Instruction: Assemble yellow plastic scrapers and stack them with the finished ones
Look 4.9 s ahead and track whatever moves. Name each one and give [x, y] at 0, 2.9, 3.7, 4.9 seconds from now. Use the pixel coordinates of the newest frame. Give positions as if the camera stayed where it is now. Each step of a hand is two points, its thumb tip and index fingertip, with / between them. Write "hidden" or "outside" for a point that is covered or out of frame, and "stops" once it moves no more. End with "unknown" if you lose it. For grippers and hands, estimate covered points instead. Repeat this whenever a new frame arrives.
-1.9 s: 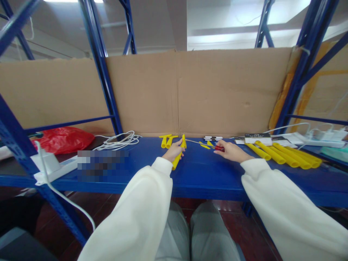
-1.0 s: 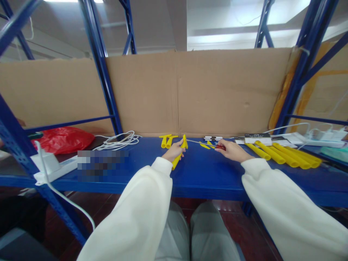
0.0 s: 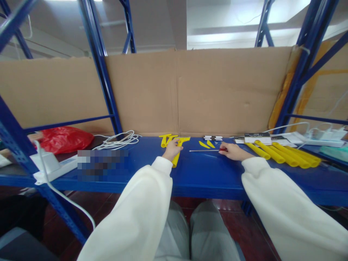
yellow plastic scraper: [178, 153] [179, 152] [178, 151] [174, 144]
black and white packaging card: [213, 138] [200, 140] [197, 137] [195, 142]
left hand: [183, 148]/[180, 139] [184, 147]/[183, 143] [182, 144]/[180, 140] [172, 138]/[167, 135]
right hand: [220, 151]/[220, 151] [201, 143]/[203, 140] [198, 137]/[202, 131] [202, 139]/[202, 139]

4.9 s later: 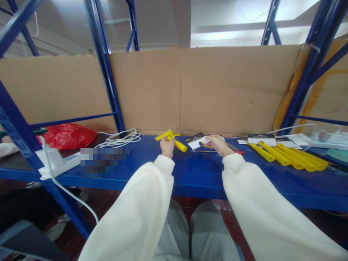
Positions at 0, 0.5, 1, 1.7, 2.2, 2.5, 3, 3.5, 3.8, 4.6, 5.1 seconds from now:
yellow plastic scraper: [176, 143] [175, 140] [179, 140] [190, 148] [193, 154] [195, 156] [196, 156] [203, 156] [204, 155] [204, 155] [200, 153]
black and white packaging card: [197, 141] [189, 144] [189, 146] [188, 143] [187, 145] [187, 145] [187, 143] [191, 139] [191, 138] [193, 136] [188, 136]
left hand: [174, 137]/[169, 134] [177, 136]/[172, 134] [176, 137]/[176, 135] [180, 140]/[170, 132] [186, 138]/[181, 134] [185, 137]/[180, 137] [185, 133]/[182, 129] [182, 131]/[186, 135] [189, 136]/[187, 137] [195, 139]/[197, 139] [191, 137]/[194, 138]
right hand: [204, 138]/[205, 139] [197, 142]/[199, 141] [196, 143]/[199, 142] [196, 142]/[199, 142] [195, 144]/[198, 143] [194, 144]/[197, 142] [195, 143]/[198, 141] [199, 139]/[201, 140] [200, 137]/[203, 138] [201, 137]/[204, 137] [192, 141]/[197, 141]

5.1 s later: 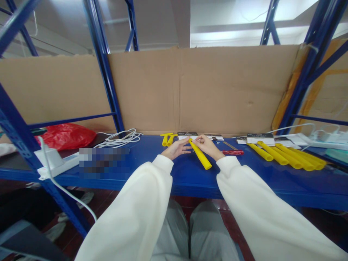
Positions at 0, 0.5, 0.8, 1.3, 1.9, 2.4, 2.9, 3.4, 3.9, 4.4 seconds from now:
yellow plastic scraper: [200, 153] [204, 156] [208, 154] [246, 152] [286, 151] [293, 153] stops
black and white packaging card: [188, 136] [188, 139] [192, 136] [231, 137] [271, 137] [279, 137] stops
left hand: [191, 137]/[193, 138] [192, 139]/[194, 141] [193, 141]/[192, 136] [194, 141]/[192, 137] [194, 142]/[195, 142] [174, 140]/[176, 136] [175, 150]/[174, 141] [168, 142]/[167, 138] unknown
right hand: [191, 141]/[196, 141] [192, 147]/[190, 144] [196, 146]/[190, 143] unknown

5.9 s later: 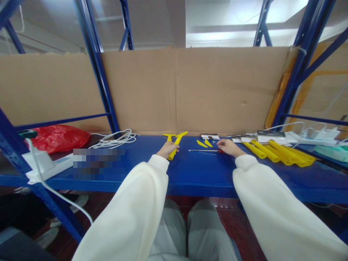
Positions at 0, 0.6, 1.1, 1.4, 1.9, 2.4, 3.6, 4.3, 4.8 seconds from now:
yellow T-shaped scraper handle: [176, 146] [172, 145] [175, 142] [178, 140] [180, 140] [179, 142] [178, 148] stops
left hand: [179, 147]/[179, 145] [176, 146]/[175, 140] [178, 143]/[178, 136] [180, 143]/[183, 134] [183, 142]/[185, 134] [181, 144]/[184, 138] [179, 150]/[184, 144] stops
right hand: [219, 145]/[215, 146] [220, 148]/[217, 151] [221, 146]/[219, 150] [225, 144]/[223, 147] [224, 146]/[221, 149] [224, 147]/[220, 149] unknown

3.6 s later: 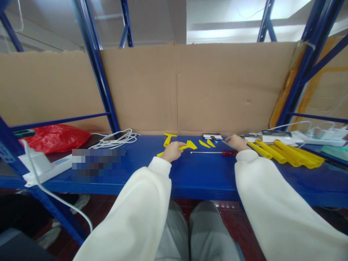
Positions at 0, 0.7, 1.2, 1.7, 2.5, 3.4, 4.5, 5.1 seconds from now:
yellow T-shaped scraper handle: [180, 149] [181, 149] [181, 149] [181, 149] [183, 149] [182, 147] [186, 151] [187, 152]
metal scraper blade: [227, 144] [227, 144] [227, 144] [228, 144] [207, 136] [196, 142] [201, 149] [203, 151]
left hand: [181, 150]/[186, 144] [182, 151]/[186, 145] [183, 151]/[187, 146] [183, 150]/[187, 145] [187, 150]/[189, 146] [185, 149]/[189, 144] [188, 154]/[193, 150] [191, 155]/[196, 151]

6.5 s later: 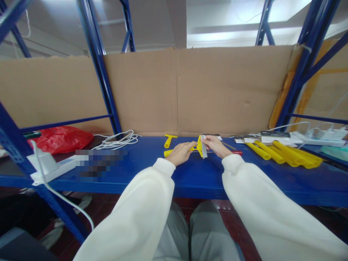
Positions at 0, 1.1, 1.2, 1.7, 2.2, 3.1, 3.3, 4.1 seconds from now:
metal scraper blade: [204, 146] [195, 143] [195, 143] [195, 148] stops
right hand: [197, 137]/[203, 142] [195, 148]/[198, 150] [195, 149]/[198, 151] [218, 139]/[216, 135] [224, 146]/[219, 142] [211, 147]/[208, 150] [210, 147]/[208, 150] [213, 140]/[212, 141]

